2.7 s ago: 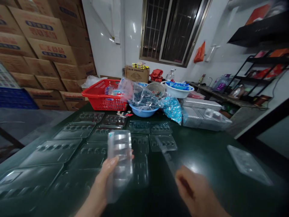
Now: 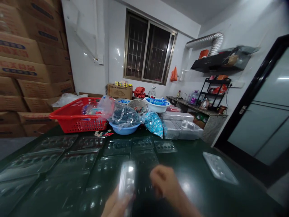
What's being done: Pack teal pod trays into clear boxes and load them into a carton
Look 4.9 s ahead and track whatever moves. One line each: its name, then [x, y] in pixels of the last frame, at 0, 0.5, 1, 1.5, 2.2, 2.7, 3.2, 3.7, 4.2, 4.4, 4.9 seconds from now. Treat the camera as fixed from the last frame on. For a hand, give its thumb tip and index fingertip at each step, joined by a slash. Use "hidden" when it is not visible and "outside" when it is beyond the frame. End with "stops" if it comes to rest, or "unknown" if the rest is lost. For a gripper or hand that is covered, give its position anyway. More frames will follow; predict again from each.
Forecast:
stack of clear plastic trays: hidden [130, 209] outside [127, 214] [122, 201] [130, 203] [137, 214] outside outside outside outside
clear plastic blister tray: hidden hidden hidden hidden [184, 166] [172, 161] [174, 163] stops
right hand: [152, 172]/[151, 178] outside outside outside [194, 187]/[190, 189] [184, 171]/[178, 167] outside outside outside outside outside

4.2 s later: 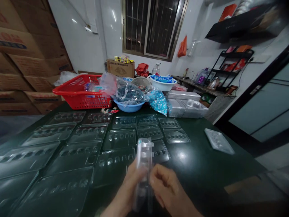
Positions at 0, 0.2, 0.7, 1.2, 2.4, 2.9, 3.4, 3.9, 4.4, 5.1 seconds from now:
stack of clear plastic trays: [143, 173] [145, 174] [145, 177] [144, 177] [141, 168] [143, 185] [125, 171] [100, 168] [97, 170] [110, 191]
clear plastic blister tray: hidden hidden hidden hidden hidden hidden [148, 178] [155, 189] [158, 175] [155, 173]
left hand: [146, 166]/[150, 160] [146, 167]/[151, 162] [144, 171]/[152, 167] [145, 170]/[156, 175] [139, 168]/[144, 157] [148, 182]/[150, 166] [125, 171]/[134, 158] [96, 171]/[105, 145] [93, 171]/[103, 148] [108, 190]/[120, 168]
right hand: [150, 176]/[155, 188] [148, 182]/[151, 197] [148, 180]/[148, 197] [146, 180]/[148, 197] [191, 164]/[187, 160] [142, 197]/[147, 212] [157, 194]/[163, 204] [173, 215]/[170, 215] [177, 189]/[170, 189] outside

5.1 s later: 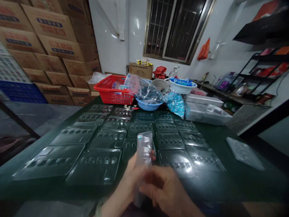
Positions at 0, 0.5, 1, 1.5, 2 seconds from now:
stack of clear plastic trays: [144, 164] [135, 165] [133, 164] [133, 165] [88, 150]
left hand: [143, 162]/[148, 150] [137, 164]/[144, 151] [134, 161]/[140, 151] [138, 161]/[140, 151] [85, 147]/[92, 134]
right hand: [141, 189]/[141, 188] [132, 178]/[134, 182] [130, 175]/[134, 180] [131, 169]/[134, 181] [146, 198]/[146, 206]

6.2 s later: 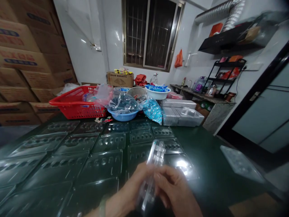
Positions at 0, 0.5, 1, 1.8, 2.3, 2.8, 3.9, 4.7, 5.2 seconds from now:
stack of clear plastic trays: [152, 172] [153, 175] [155, 173] [148, 161] [141, 146] [145, 144] [155, 153] [136, 139] [135, 142]
clear plastic blister tray: hidden hidden hidden [182, 142] [185, 138] [182, 129] stops
clear plastic blister tray: hidden hidden hidden hidden hidden hidden hidden [203, 139] [189, 144]
left hand: [156, 165]/[162, 187] [156, 166]/[161, 192] [156, 163]/[161, 191] [149, 156]/[154, 157] [141, 145]/[144, 144] [144, 142]/[146, 142] [162, 147]/[165, 148] [140, 132]/[139, 132] [138, 136]/[136, 135]
right hand: [155, 173]/[153, 184] [156, 174]/[154, 188] [157, 171]/[158, 185] [187, 162]/[190, 169] [196, 142]/[190, 143] [185, 135]/[185, 135] [154, 159]/[155, 164] [207, 154]/[203, 156] [200, 148]/[193, 146]

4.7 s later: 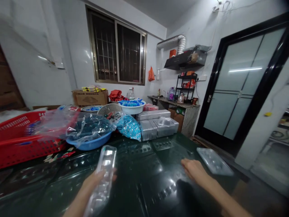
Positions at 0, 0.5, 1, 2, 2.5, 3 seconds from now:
stack of clear plastic trays: [103, 178] [103, 181] [122, 196] [133, 199] [132, 189] [140, 200]
clear plastic blister tray: [182, 149] [170, 158] stops
clear plastic blister tray: hidden hidden hidden hidden [190, 164] [189, 177]
left hand: [107, 167]/[109, 164] [106, 172]/[107, 168] [125, 189]/[132, 186] [138, 189]/[146, 191] [133, 186]/[138, 177] [145, 191]/[148, 179]
right hand: [188, 166]/[185, 169] [181, 160]/[175, 160] outside [126, 210]/outside [201, 188]/[204, 196] [212, 191]/[207, 192]

